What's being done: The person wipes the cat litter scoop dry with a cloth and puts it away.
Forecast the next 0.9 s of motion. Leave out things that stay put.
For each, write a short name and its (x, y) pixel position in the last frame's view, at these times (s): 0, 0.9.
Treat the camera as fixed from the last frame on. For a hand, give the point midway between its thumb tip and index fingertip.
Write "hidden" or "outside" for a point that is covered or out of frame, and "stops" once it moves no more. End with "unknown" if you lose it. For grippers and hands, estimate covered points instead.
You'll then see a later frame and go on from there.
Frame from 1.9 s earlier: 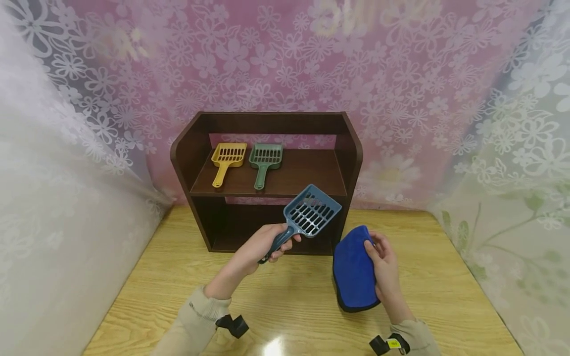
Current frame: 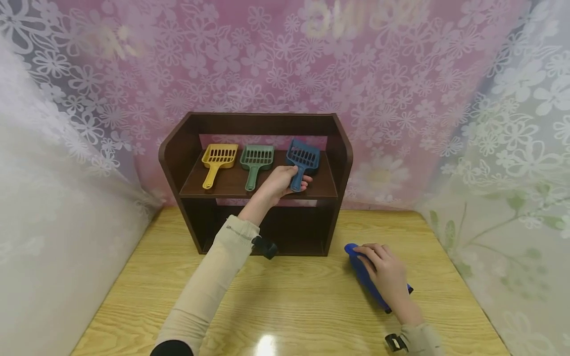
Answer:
blue cloth: (374, 278) (361, 286)
right hand: (362, 252) (343, 279)

